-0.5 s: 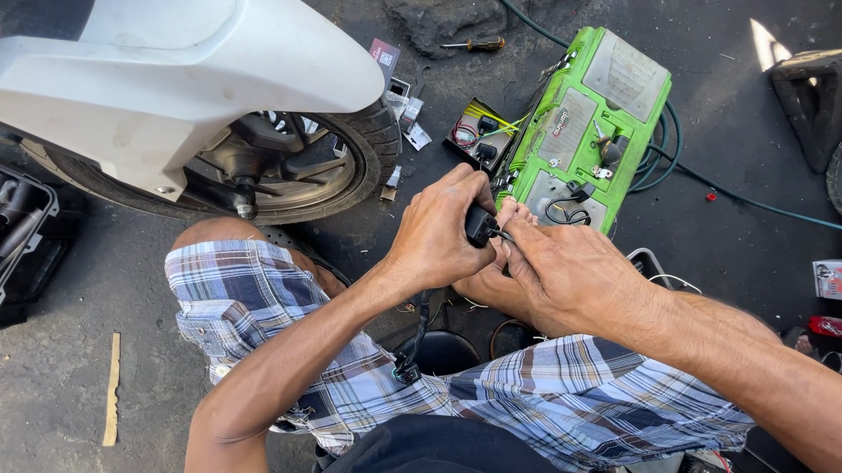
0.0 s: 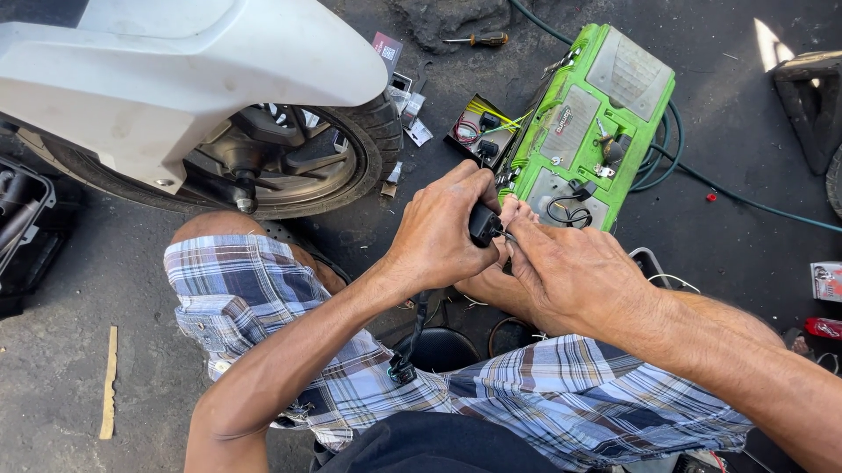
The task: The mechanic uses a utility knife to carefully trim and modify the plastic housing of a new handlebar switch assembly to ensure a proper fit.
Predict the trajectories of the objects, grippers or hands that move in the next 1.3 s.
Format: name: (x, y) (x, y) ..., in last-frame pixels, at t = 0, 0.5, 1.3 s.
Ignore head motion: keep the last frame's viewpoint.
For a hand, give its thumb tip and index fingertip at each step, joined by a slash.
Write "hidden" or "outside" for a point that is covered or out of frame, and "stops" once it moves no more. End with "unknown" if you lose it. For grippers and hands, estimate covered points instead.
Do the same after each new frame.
black handlebar switch assembly with cable: (484, 226) (487, 220) (463, 194)
green utility knife: (509, 238) (514, 230) (666, 208)
left hand: (491, 246)/(493, 212) (495, 231)/(495, 204) (490, 206)/(482, 177)
right hand: (505, 243)/(510, 235) (508, 238)/(519, 259) (645, 181)/(655, 164)

